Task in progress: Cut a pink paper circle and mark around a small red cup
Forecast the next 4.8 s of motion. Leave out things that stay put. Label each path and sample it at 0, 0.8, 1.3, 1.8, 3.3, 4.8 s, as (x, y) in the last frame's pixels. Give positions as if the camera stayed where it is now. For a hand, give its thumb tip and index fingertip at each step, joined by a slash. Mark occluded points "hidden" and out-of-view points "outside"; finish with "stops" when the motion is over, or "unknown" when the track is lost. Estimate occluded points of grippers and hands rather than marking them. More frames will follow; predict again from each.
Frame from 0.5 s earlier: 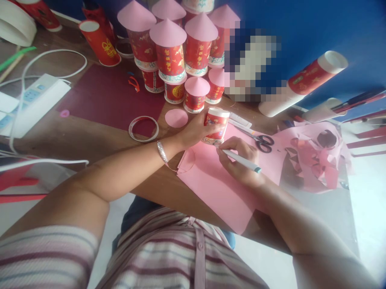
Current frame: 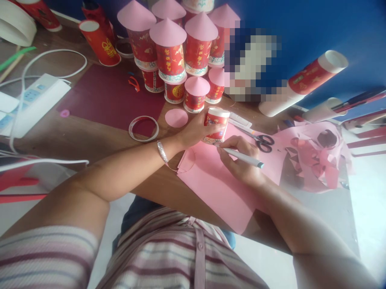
white marker with teal end: (243, 157) (247, 156) (252, 158) (244, 160) (242, 160) (249, 141)
left hand: (227, 127)/(220, 117) (226, 125)/(220, 117) (225, 124)/(219, 118) (227, 126)/(222, 117) (227, 127)/(221, 117) (226, 117)/(219, 112)
right hand: (220, 147)/(221, 150) (224, 145)/(226, 149) (226, 146)/(229, 151) (221, 148)/(222, 150) (220, 147)/(220, 149) (240, 129)/(237, 124)

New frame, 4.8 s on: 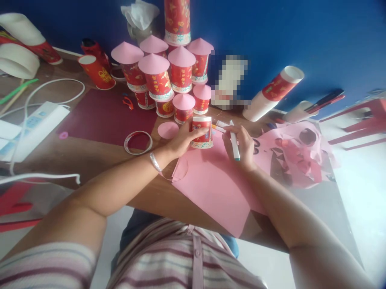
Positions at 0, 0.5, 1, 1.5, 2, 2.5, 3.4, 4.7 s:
white marker with teal end: (235, 146) (238, 134) (237, 134) (234, 144) (229, 146) (230, 147) (228, 153) (229, 149)
left hand: (210, 127)/(205, 122) (209, 125)/(203, 122) (206, 123)/(206, 123) (200, 122)/(204, 122) (202, 122)/(207, 121) (204, 123)/(208, 121) (204, 125)/(210, 124) (204, 122)/(208, 120)
right hand: (225, 135)/(222, 131) (228, 132)/(231, 118) (228, 132)/(230, 118) (220, 137)/(222, 125) (211, 144)/(216, 128) (213, 142)/(217, 129) (217, 142)/(212, 137) (218, 139)/(217, 138)

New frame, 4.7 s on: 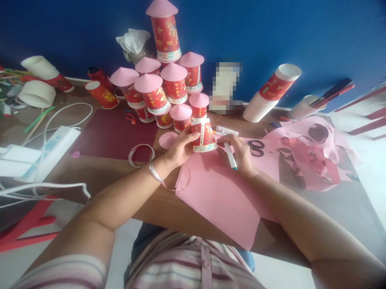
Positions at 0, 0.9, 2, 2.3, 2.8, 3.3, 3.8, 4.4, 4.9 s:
white marker with teal end: (230, 155) (229, 158) (227, 159) (230, 159) (228, 161) (227, 162) (233, 154) (250, 144) (246, 154)
left hand: (201, 131)/(206, 128) (200, 131)/(207, 128) (203, 133)/(206, 131) (199, 132)/(207, 129) (204, 132)/(207, 131) (206, 133)/(212, 134) (202, 131)/(206, 128) (207, 139)/(210, 131) (214, 146)/(210, 136)
right hand: (218, 146)/(217, 144) (214, 148)/(214, 147) (216, 148)/(214, 149) (217, 146)/(216, 149) (216, 149)/(214, 149) (215, 150)/(213, 150) (222, 143)/(217, 139) (230, 135)/(233, 137) (224, 145)/(227, 146)

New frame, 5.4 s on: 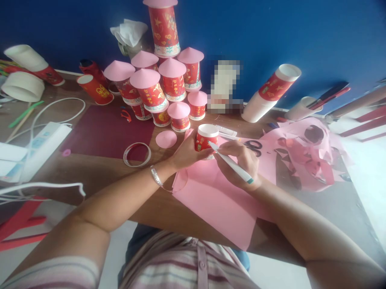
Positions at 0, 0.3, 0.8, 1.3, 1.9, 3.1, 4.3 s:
white marker with teal end: (233, 165) (231, 165) (231, 165) (230, 165) (236, 162) (241, 157) (233, 170)
left hand: (219, 153)/(208, 137) (220, 155)/(209, 137) (218, 155)/(210, 137) (218, 154)/(209, 137) (214, 149)/(209, 138) (210, 147)/(210, 141) (211, 146)/(208, 142)
right hand: (216, 152)/(218, 155) (216, 152)/(216, 156) (216, 152)/(215, 156) (217, 152)/(215, 156) (221, 148)/(220, 151) (223, 145)/(224, 148) (219, 155)/(218, 160)

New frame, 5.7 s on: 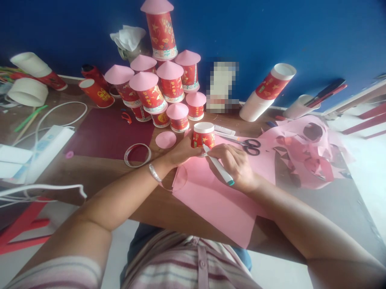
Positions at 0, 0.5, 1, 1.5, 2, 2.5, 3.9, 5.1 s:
white marker with teal end: (220, 168) (220, 168) (223, 165) (227, 165) (229, 163) (230, 162) (233, 160) (235, 164)
left hand: (211, 152)/(209, 141) (212, 152)/(208, 142) (210, 147)/(206, 139) (207, 146)/(207, 137) stops
right hand: (212, 157)/(206, 156) (212, 157)/(205, 157) (214, 154)/(209, 155) (215, 152)/(212, 155) (217, 151)/(215, 153) stops

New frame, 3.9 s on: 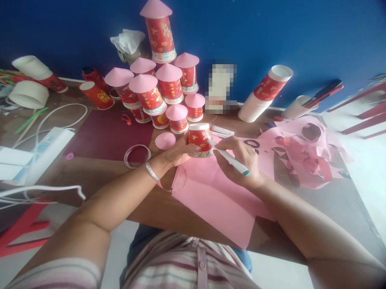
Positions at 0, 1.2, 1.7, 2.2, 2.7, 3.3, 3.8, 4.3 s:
white marker with teal end: (232, 161) (234, 165) (226, 166) (225, 168) (230, 164) (226, 167) (220, 169) (220, 166)
left hand: (205, 148)/(209, 138) (204, 146)/(205, 138) (208, 146)/(210, 134) (210, 151)/(207, 137) (214, 152)/(207, 131) (214, 153)/(205, 135) stops
right hand: (218, 149)/(217, 152) (217, 151)/(215, 153) (213, 154)/(210, 154) (210, 161)/(208, 157) (216, 152)/(215, 154) (215, 156)/(210, 157) (215, 158)/(206, 160) (214, 156)/(207, 157)

